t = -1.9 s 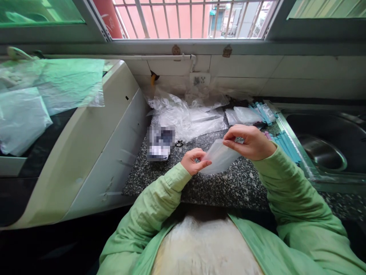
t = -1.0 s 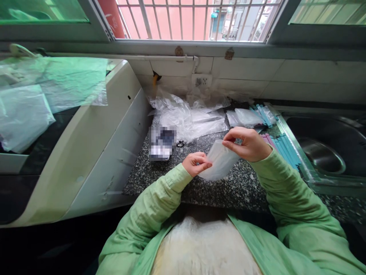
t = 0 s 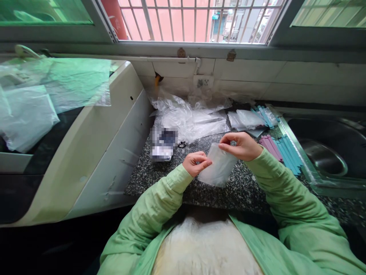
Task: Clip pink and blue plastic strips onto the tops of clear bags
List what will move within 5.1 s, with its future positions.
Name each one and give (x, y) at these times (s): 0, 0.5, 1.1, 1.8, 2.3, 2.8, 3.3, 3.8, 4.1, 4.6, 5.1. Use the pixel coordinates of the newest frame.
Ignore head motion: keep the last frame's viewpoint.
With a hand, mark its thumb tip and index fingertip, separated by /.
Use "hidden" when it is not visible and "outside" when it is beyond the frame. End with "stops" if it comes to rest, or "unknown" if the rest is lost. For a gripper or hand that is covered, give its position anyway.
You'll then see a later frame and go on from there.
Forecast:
clear plastic bag: (217, 166) (213, 170) (212, 172) (206, 174) (203, 168) (203, 166) (203, 165) (207, 165) stops
left hand: (213, 162)/(211, 167) (209, 157)/(208, 160) (208, 156)/(206, 158) (202, 150)/(201, 154) (198, 146)/(197, 150) (197, 145)/(196, 149) (197, 145)/(195, 148) (206, 151)/(203, 153) stops
right hand: (218, 145)/(221, 149) (214, 150)/(217, 153) (211, 150)/(214, 153) (208, 154)/(209, 153) (212, 152)/(213, 154) (212, 151)/(215, 152) (219, 151)/(222, 154) (222, 151)/(224, 155) (266, 144)/(264, 144) (295, 152)/(297, 155) (296, 151)/(300, 155)

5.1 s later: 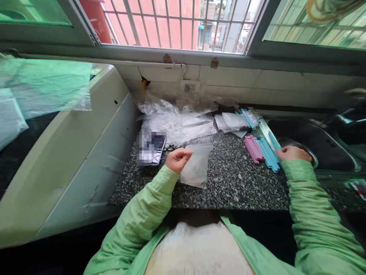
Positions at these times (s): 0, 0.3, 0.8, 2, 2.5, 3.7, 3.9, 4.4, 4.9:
clear plastic bag: (196, 165) (195, 165) (193, 169) (193, 170) (193, 172) stops
blue plastic clip strip: (274, 143) (247, 139) (197, 153) (199, 153) (200, 156) (199, 158) (199, 158) (200, 158) (201, 155)
left hand: (192, 154)/(193, 155) (192, 153)/(192, 152) (191, 154)/(190, 156) (183, 147)/(182, 158) (185, 146)/(181, 159) (186, 146)/(186, 155) stops
right hand: (275, 149)/(279, 153) (249, 145)/(250, 144) (211, 156)/(211, 154) (208, 158)/(209, 156) (205, 161)/(207, 154) (205, 163)/(206, 161) (205, 163)/(206, 160) (206, 163)/(207, 159) (209, 161)/(209, 156)

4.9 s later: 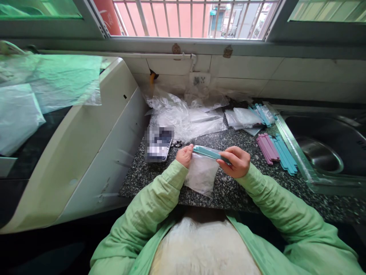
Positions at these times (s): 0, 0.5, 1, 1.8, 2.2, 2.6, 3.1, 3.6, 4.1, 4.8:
clear plastic bag: (202, 173) (201, 169) (199, 165) (199, 164) (200, 166) (200, 166) (201, 164) stops
blue plastic clip strip: (210, 153) (217, 152) (227, 153) (229, 153) (230, 157) (229, 156) (230, 153) (234, 148) (230, 154) (227, 155)
left hand: (195, 144)/(192, 154) (191, 141)/(192, 150) (188, 140)/(189, 148) (186, 140)/(187, 147) (188, 140)/(189, 147) (188, 140)/(189, 148) (195, 148)/(192, 147) (194, 151)/(191, 150) (198, 149)/(193, 149) (197, 147)/(192, 148)
right hand: (218, 159)/(219, 155) (227, 157)/(227, 153) (237, 155)/(238, 152) (235, 155)/(237, 152) (225, 161)/(228, 154) (226, 158)/(226, 154) (228, 155)/(228, 152) (231, 149)/(232, 146) (227, 155)/(227, 152) (225, 157)/(225, 154)

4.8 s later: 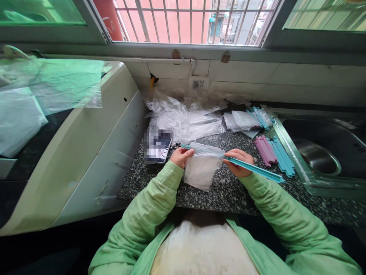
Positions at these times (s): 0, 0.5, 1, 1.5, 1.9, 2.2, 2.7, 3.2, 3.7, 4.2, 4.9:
blue plastic clip strip: (225, 157) (223, 156) (222, 157) (214, 159) (206, 157) (203, 155) (202, 154) (202, 153) (203, 153) (203, 153) (205, 155)
right hand: (224, 159)/(224, 156) (225, 159)/(225, 154) (226, 161)/(226, 155) (224, 162)/(224, 158) (221, 161)/(219, 157) (219, 160)/(217, 156) stops

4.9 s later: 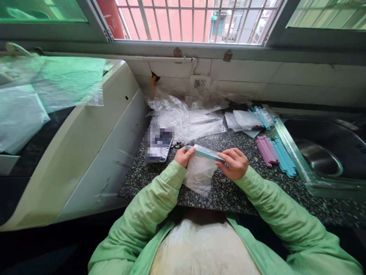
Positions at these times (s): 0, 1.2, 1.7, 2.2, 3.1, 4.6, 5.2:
clear plastic bag: (201, 171) (203, 176) (203, 176) (204, 173) (208, 167) (217, 156) (210, 168)
blue plastic clip strip: (206, 154) (209, 158) (209, 158) (209, 155) (216, 151) (224, 141) (216, 152)
left hand: (197, 147)/(194, 151) (203, 154)/(199, 157) (204, 154)/(199, 158) (205, 155)/(200, 158) (206, 158)/(202, 163) (208, 159)/(199, 168) (209, 160)/(203, 166)
right hand: (217, 161)/(217, 154) (216, 162)/(218, 164) (216, 161)/(218, 164) (219, 159)/(220, 162) (223, 156)/(224, 159) (232, 147)/(233, 150) (225, 155)/(225, 157)

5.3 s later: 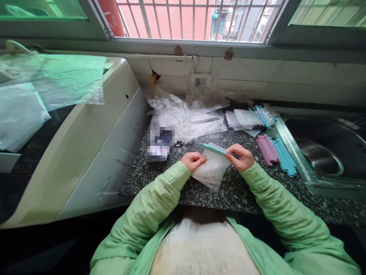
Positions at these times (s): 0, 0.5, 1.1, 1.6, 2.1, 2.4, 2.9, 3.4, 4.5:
clear plastic bag: (211, 167) (210, 174) (210, 164) (208, 158) (207, 154) (207, 154) (208, 165) (212, 174) (249, 120)
blue plastic clip strip: (216, 150) (210, 155) (209, 148) (206, 143) (202, 139) (202, 140) (209, 150) (214, 156) (258, 111)
left hand: (210, 159)/(204, 166) (208, 158)/(203, 157) (200, 150)/(195, 150) (197, 146)/(192, 147) (193, 144)/(190, 144) (193, 144)/(190, 145) (202, 151)/(198, 151) (210, 158)/(207, 157) (242, 122)/(241, 125)
right hand: (225, 154)/(226, 156) (221, 157)/(221, 159) (218, 159)/(221, 160) (218, 159)/(220, 162) (218, 164)/(221, 168) (219, 164)/(221, 166) (225, 154)/(226, 145) (230, 160)/(230, 157) (264, 121)/(266, 121)

